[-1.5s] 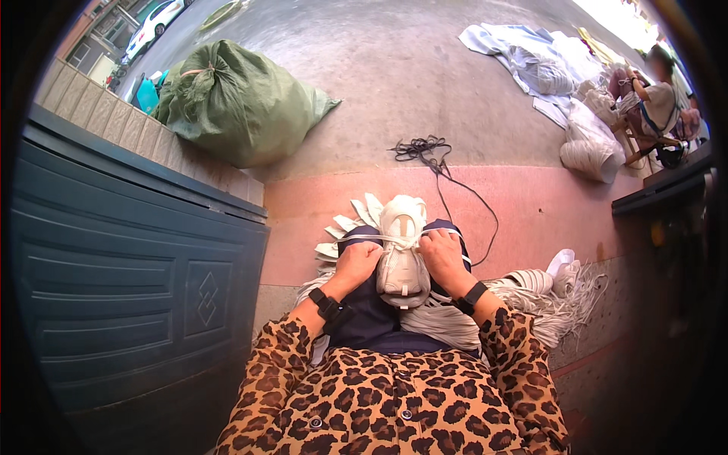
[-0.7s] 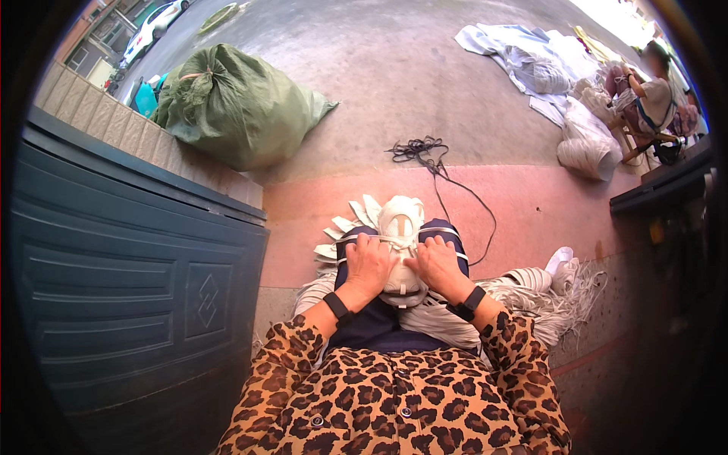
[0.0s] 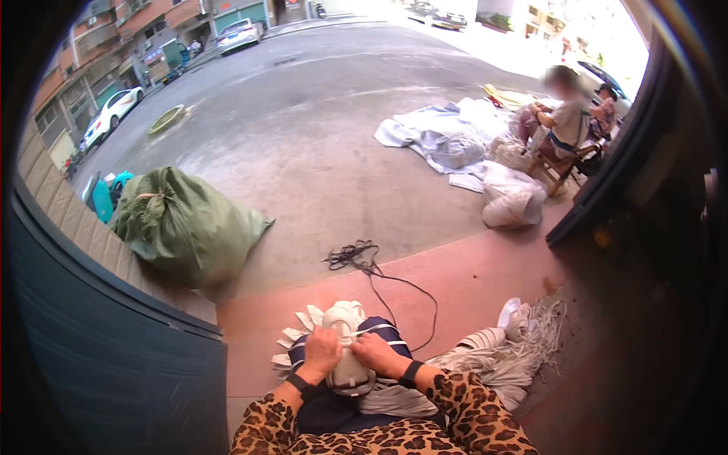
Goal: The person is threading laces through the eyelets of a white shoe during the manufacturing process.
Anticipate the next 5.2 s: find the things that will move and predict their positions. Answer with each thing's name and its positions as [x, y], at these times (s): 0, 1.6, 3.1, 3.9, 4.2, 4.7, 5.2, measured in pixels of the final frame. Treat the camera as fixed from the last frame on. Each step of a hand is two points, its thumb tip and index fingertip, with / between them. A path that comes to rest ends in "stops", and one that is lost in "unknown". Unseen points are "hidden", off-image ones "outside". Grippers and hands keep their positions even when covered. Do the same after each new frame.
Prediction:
left hand: [340, 344]/[335, 339] [325, 342]/[328, 337] [216, 278]/[216, 285] [323, 344]/[326, 352] [321, 354]/[323, 355] [321, 357]/[319, 359] [327, 353]/[323, 355]
right hand: [357, 353]/[357, 350] [344, 355]/[347, 354] [645, 215]/[640, 213] [376, 352]/[376, 356] [369, 349]/[368, 347] [364, 350]/[363, 348] [359, 347]/[364, 346]

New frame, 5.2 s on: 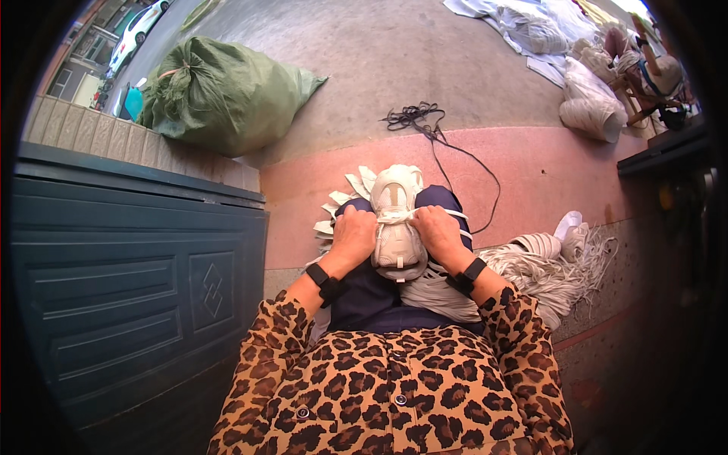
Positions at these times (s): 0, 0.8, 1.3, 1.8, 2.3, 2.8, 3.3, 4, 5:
flat white shoelace: [395, 217] [408, 216] [403, 211] [410, 223] [385, 216] [393, 226] [402, 229] [396, 223] [398, 222]
left hand: [376, 225]/[371, 226] [400, 225]/[397, 216] [402, 202]/[398, 198] [385, 218]/[382, 212] [370, 221]/[366, 224] [369, 213]/[367, 212] [330, 142]/[336, 160] [360, 211]/[361, 223] [379, 231]/[374, 229]
right hand: [414, 222]/[420, 221] [419, 227]/[418, 226] [419, 214]/[416, 210] [691, 136]/[689, 152] [391, 231]/[394, 230] [691, 160]/[686, 184] unknown

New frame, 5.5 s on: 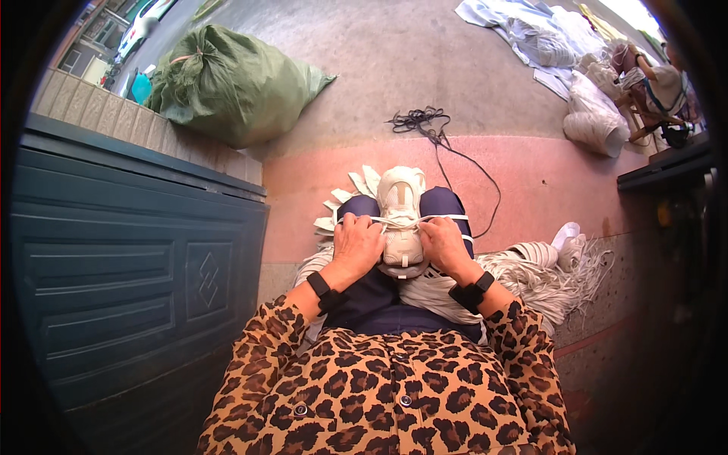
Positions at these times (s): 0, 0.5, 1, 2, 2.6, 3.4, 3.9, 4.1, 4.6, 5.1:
left hand: [384, 239]/[380, 228] [399, 211]/[391, 210] [400, 207]/[405, 200] [375, 216]/[372, 198] [362, 205]/[364, 192] [391, 218]/[390, 223] [141, 125]/[145, 128] [225, 152]/[233, 147] [394, 234]/[394, 230] [393, 233]/[392, 235]

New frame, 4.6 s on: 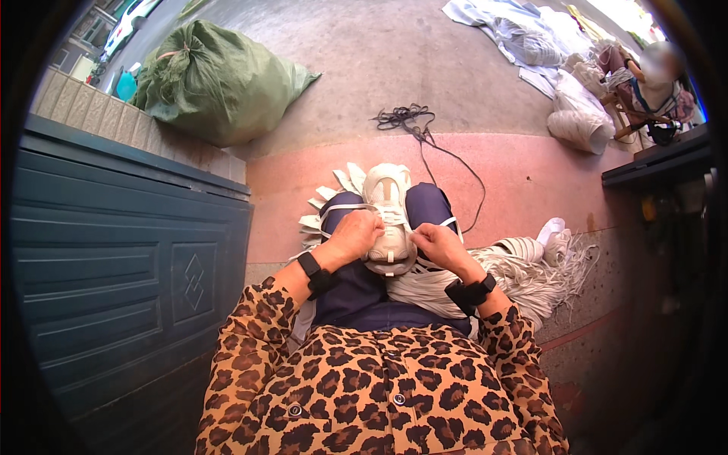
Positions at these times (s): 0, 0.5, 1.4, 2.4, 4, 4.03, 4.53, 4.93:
left hand: [381, 231]/[381, 227] [380, 230]/[379, 231] [382, 225]/[388, 207] [386, 244]/[376, 248] [361, 227]/[368, 217] [354, 227]/[359, 221] [187, 215]/[190, 217] [133, 193]/[135, 197]
right hand: [413, 237]/[417, 239] [414, 234]/[417, 233] [395, 229]/[392, 218] [399, 229]/[400, 229] [397, 242]/[397, 236] [397, 245]/[397, 239] [578, 247]/[574, 244] [539, 212]/[536, 214]

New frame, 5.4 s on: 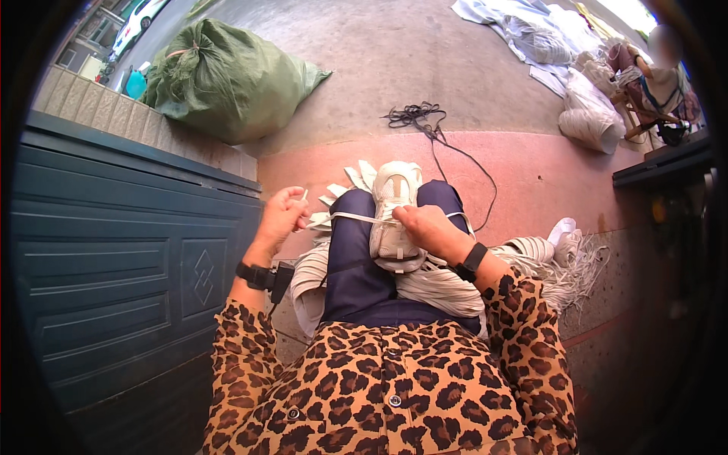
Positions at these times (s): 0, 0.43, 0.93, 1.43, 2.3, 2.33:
flat white shoelace: [387, 216] [396, 217] [411, 217] [410, 211] [393, 218] [393, 218]
left hand: [305, 200]/[302, 191] [360, 217]/[362, 211] [405, 222]/[404, 220] [405, 216]/[409, 210] [155, 102]/[164, 95] [142, 106]/[152, 99]
right hand: [409, 224]/[401, 217] [417, 223]/[423, 211] [418, 223]/[423, 212] [412, 206]/[414, 200] [412, 217]/[409, 205] [413, 216]/[409, 205]

